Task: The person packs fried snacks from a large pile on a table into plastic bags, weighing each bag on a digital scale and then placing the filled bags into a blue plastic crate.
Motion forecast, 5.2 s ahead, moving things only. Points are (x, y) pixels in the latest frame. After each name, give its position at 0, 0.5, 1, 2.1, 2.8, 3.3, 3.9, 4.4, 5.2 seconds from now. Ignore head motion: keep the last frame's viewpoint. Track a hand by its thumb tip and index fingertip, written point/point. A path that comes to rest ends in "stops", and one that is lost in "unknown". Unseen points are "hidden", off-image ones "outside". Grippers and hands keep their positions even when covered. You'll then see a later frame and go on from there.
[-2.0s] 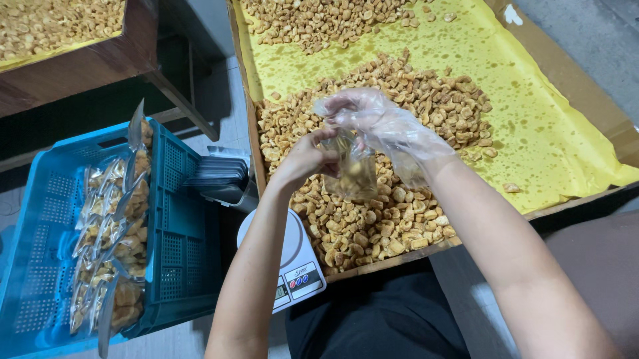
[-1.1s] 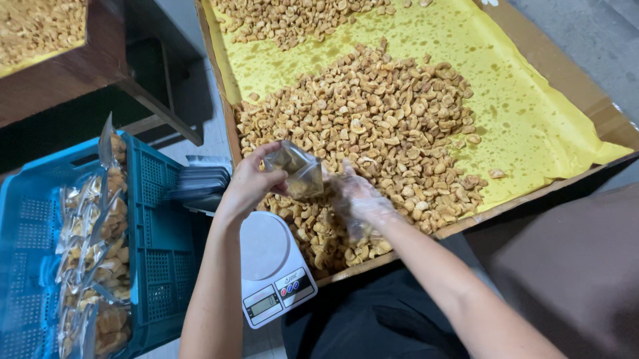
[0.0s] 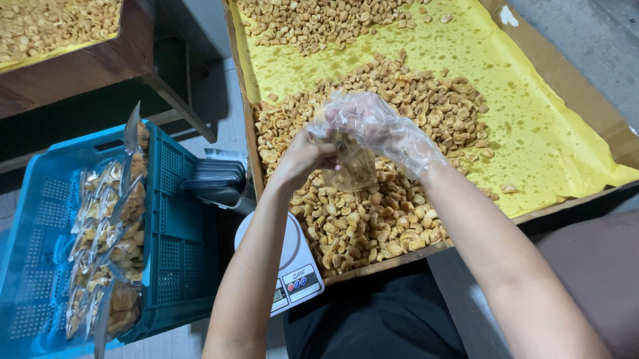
clear-front foil snack pouch: (349, 162) (312, 160) (309, 171) (346, 159) (320, 174) (326, 171) (353, 163) (350, 169) (324, 178)
left hand: (337, 148)/(335, 133) (298, 166)/(300, 134) (293, 170)/(296, 143) (325, 137)/(333, 120) (300, 166)/(307, 142) (307, 168)/(316, 137) (338, 142)/(342, 124) (331, 151)/(342, 131) (305, 176)/(314, 145)
right hand: (327, 121)/(326, 119) (360, 184)/(364, 166) (360, 243)/(358, 213) (328, 100)/(332, 86) (362, 176)/(371, 170) (380, 178)/(382, 181) (335, 108)/(340, 109) (359, 96)/(363, 112) (392, 202)/(393, 206)

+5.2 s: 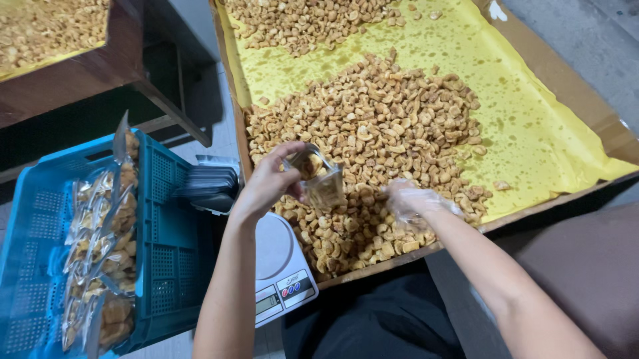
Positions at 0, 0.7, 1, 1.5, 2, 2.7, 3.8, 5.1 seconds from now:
clear-front foil snack pouch: (318, 178) (347, 167) (336, 178) (319, 181) (254, 231) (242, 238) (252, 220) (309, 332)
left hand: (296, 177)/(305, 147) (325, 147)/(333, 131) (320, 164)/(328, 139) (289, 173)/(301, 148) (211, 243)/(215, 210) (149, 325)/(166, 313) (212, 206)/(209, 205) (272, 299)/(272, 285)
right hand: (387, 201)/(388, 206) (330, 144)/(316, 132) (324, 136)/(315, 122) (334, 118)/(325, 108) (365, 217)/(362, 202) (366, 253)/(363, 227) (306, 215)/(302, 206) (298, 278)/(294, 276)

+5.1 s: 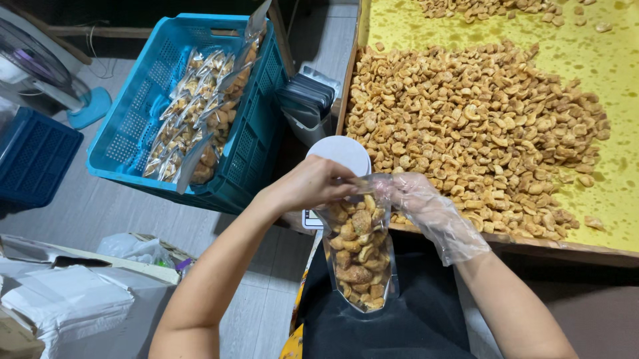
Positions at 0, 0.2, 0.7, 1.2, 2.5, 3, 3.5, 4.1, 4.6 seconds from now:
clear-front foil snack pouch: (357, 244) (357, 249) (355, 247) (309, 212) (190, 161) (201, 158) stops
clear-front foil snack pouch: hidden hidden hidden hidden hidden hidden (288, 109) (407, 116) (439, 132)
left hand: (355, 191)/(355, 183) (367, 194)/(361, 185) (316, 202)/(310, 199) (265, 187)/(282, 175) (152, 169)/(130, 148) (290, 110)/(282, 111) (291, 106)/(291, 110) (415, 143)/(412, 146) (429, 159)/(435, 148)
right hand: (378, 189)/(370, 189) (372, 190)/(372, 199) (369, 192)/(363, 194) (308, 169)/(296, 162) (194, 118)/(156, 118) (406, 131)/(403, 127) (435, 156)/(431, 152) (426, 137)/(423, 137) (441, 155)/(430, 171)

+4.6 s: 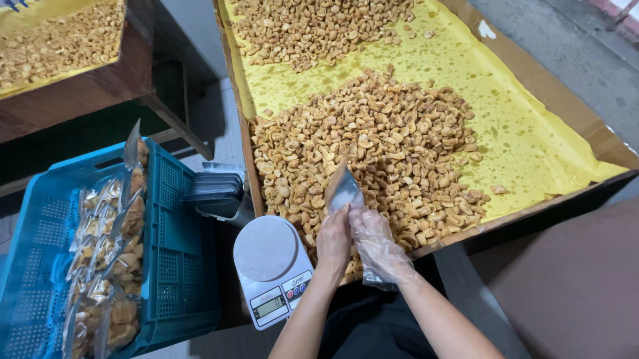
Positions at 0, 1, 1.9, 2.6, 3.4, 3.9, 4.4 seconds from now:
clear-front foil snack pouch: (344, 192) (345, 192) (343, 212) (331, 213) (344, 200) (320, 170) (281, 188)
left hand: (347, 220)/(347, 209) (337, 226)/(320, 198) (293, 216)/(294, 205) (290, 202)/(291, 203) (290, 199)/(298, 203) (310, 193)/(319, 169) (265, 210)/(266, 177)
right hand: (355, 212)/(354, 227) (346, 214)/(346, 216) (377, 214)/(373, 215) (368, 221)/(363, 222) (378, 197)/(373, 197) (332, 196)/(324, 165) (309, 115)/(310, 99)

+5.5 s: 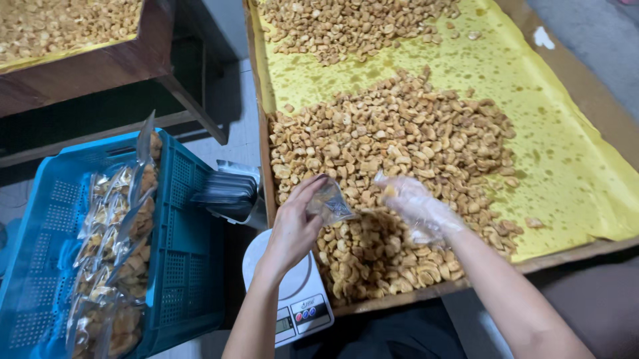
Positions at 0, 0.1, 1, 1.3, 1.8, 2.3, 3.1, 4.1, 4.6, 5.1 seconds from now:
clear-front foil snack pouch: (330, 202) (343, 204) (379, 192) (376, 194) (344, 194) (343, 198) (368, 199) (340, 195) (346, 202) (361, 200)
left hand: (312, 217)/(322, 178) (326, 213)/(337, 174) (373, 185)/(373, 163) (369, 184)/(368, 159) (332, 193)/(334, 160) (326, 199)/(328, 166) (363, 180)/(361, 155) (323, 186)/(330, 163) (324, 194)/(327, 162) (345, 183)/(349, 167)
right hand: (380, 208)/(371, 190) (384, 189)/(382, 176) (357, 173)/(356, 156) (340, 155)/(344, 138) (384, 208)/(396, 181) (380, 204)/(397, 212) (384, 108)/(374, 105) (403, 265)/(383, 227) (402, 240)/(397, 230) (350, 175)/(344, 146)

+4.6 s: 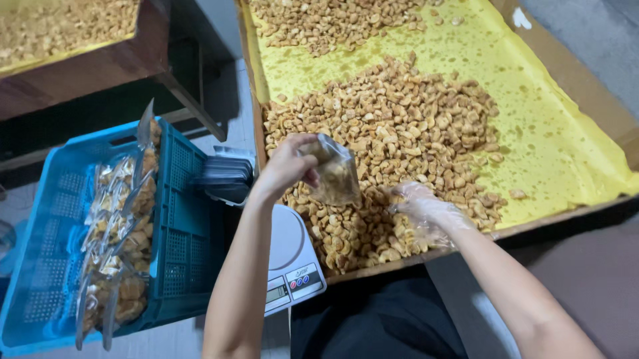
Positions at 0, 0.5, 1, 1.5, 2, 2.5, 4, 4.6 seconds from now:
clear-front foil snack pouch: (333, 172) (349, 170) (353, 171) (334, 169) (317, 179) (331, 180) (324, 181) (341, 181)
left hand: (312, 163)/(315, 135) (332, 154)/(336, 139) (330, 153)/(338, 131) (314, 167)/(322, 140) (296, 179)/(304, 151) (313, 174)/(321, 148) (305, 178)/(312, 150) (325, 166)/(331, 149)
right hand: (392, 211)/(388, 203) (331, 137)/(327, 113) (314, 92)/(311, 95) (384, 158)/(387, 165) (363, 202)/(356, 200) (344, 147)/(343, 146) (373, 206)/(372, 203) (325, 152)/(315, 138)

